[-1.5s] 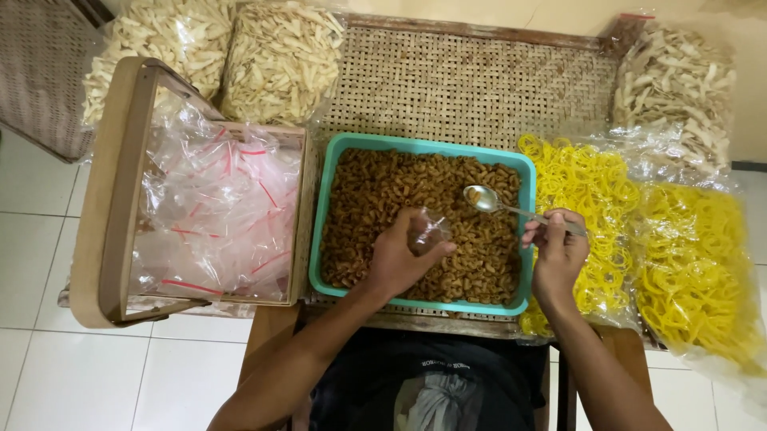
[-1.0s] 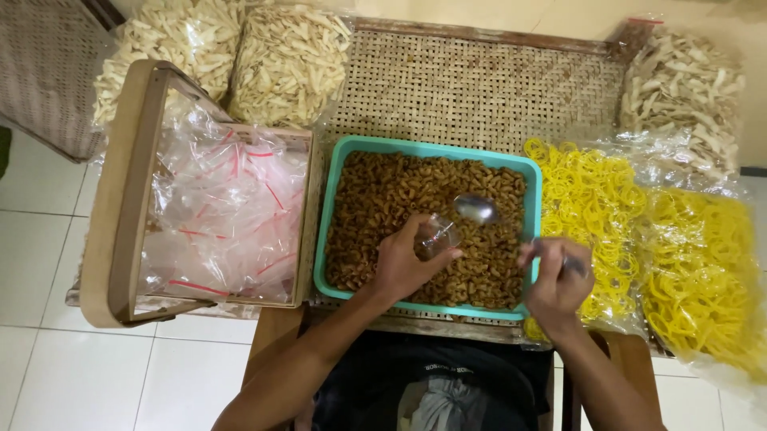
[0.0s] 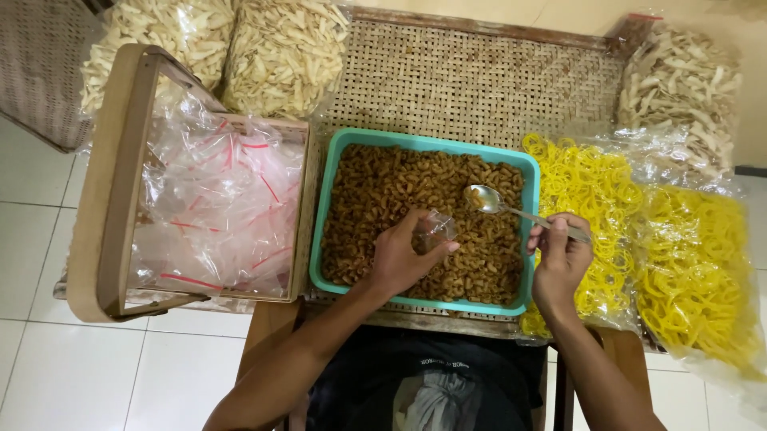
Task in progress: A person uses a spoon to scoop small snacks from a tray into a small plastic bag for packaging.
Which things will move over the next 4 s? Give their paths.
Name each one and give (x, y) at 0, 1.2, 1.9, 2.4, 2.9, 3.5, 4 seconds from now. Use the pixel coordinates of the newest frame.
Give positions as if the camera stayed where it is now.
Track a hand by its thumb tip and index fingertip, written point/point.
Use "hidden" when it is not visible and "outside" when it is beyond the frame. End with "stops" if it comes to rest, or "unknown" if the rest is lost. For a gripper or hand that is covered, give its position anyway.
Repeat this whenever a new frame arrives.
metal spoon: (524, 214) (526, 210) (507, 238) (507, 214) (523, 213) (519, 215) (503, 222)
right hand: (563, 220)/(549, 220) (565, 215)/(551, 214) (540, 246)/(529, 248) (540, 215)/(525, 215) (561, 219)/(545, 219) (546, 223)/(535, 221) (532, 223)/(517, 223)

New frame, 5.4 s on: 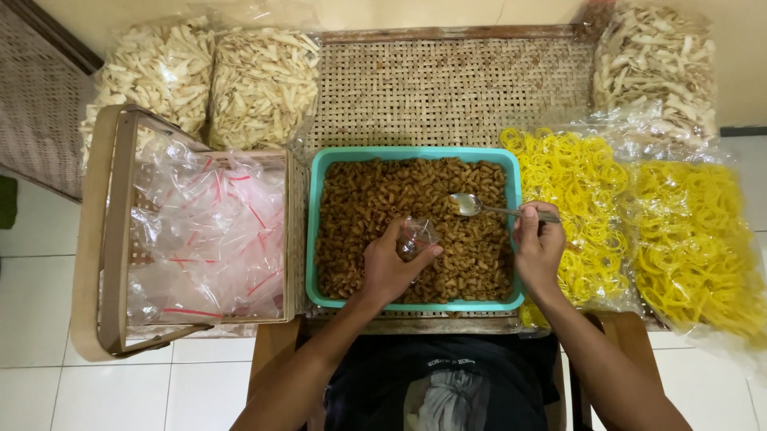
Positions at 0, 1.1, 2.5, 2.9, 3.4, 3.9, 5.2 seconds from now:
metal spoon: (502, 211) (492, 215) (490, 216) (504, 209) (481, 245) (490, 216) (495, 212)
left hand: (437, 248)/(416, 228) (438, 253)/(417, 229) (430, 252)/(412, 233) (433, 249)/(415, 230) (442, 255)/(416, 223) (440, 254)/(416, 224) (416, 252)/(408, 216)
right hand: (533, 207)/(518, 209) (515, 215)/(506, 215) (520, 212)/(508, 215) (540, 208)/(526, 211) (514, 254)/(506, 255) (517, 214)/(505, 215) (520, 214)/(512, 212)

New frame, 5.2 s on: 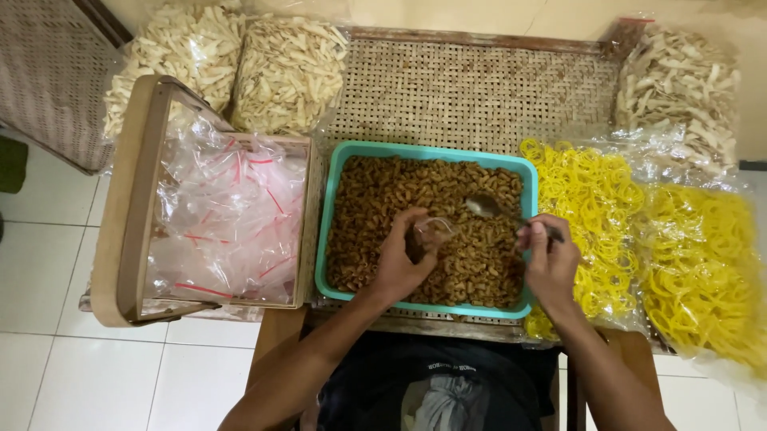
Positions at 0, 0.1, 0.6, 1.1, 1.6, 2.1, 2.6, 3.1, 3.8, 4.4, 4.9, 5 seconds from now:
metal spoon: (513, 219) (503, 222) (515, 219) (497, 247) (511, 220) (516, 217) (512, 222) (505, 222) (496, 243) (510, 215) (501, 208) (501, 208)
small clear plastic bag: (429, 236) (422, 233) (409, 231) (426, 241) (427, 237) (428, 238) (427, 238) (428, 238) (431, 241) (433, 243) (438, 251) (444, 255)
left hand: (429, 252)/(425, 216) (430, 243)/(426, 219) (432, 235)/(420, 217) (448, 248)/(433, 230) (447, 249)/(432, 236) (450, 248)/(436, 235) (451, 248)/(435, 235) (449, 248)/(433, 236) (455, 253)/(436, 231) (446, 250)/(434, 218) (456, 255)/(453, 230) (457, 260)/(456, 234)
right hand: (538, 224)/(529, 221) (528, 227)/(519, 224) (549, 223)/(537, 222) (529, 259)/(520, 263) (537, 222)/(528, 221) (553, 219)/(538, 219) (544, 219)/(531, 221) (537, 221)/(523, 223) (528, 248)/(519, 250) (540, 217)/(545, 215) (501, 234)/(509, 220) (464, 257)/(468, 236)

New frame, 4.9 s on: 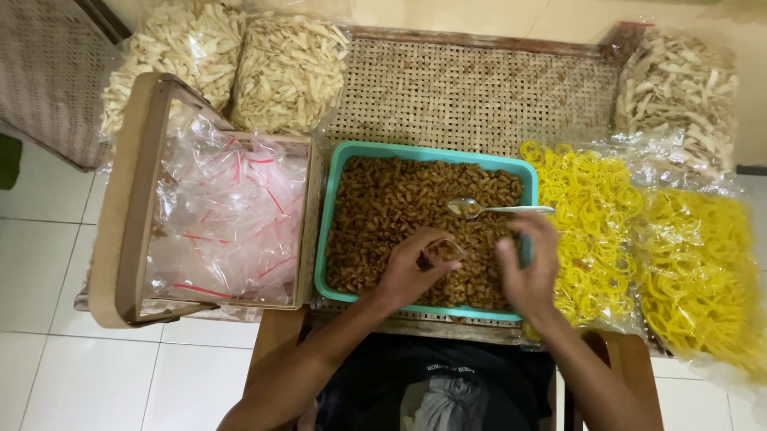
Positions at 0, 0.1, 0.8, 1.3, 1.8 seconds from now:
small clear plastic bag: (439, 253) (444, 257) (458, 258) stops
left hand: (456, 256)/(453, 231) (457, 261)/(456, 235) (459, 262)/(465, 252) (458, 258)/(463, 254) (452, 251)/(456, 252)
right hand: (501, 236)/(509, 222) (464, 258)/(469, 238) (468, 262)/(463, 257) stops

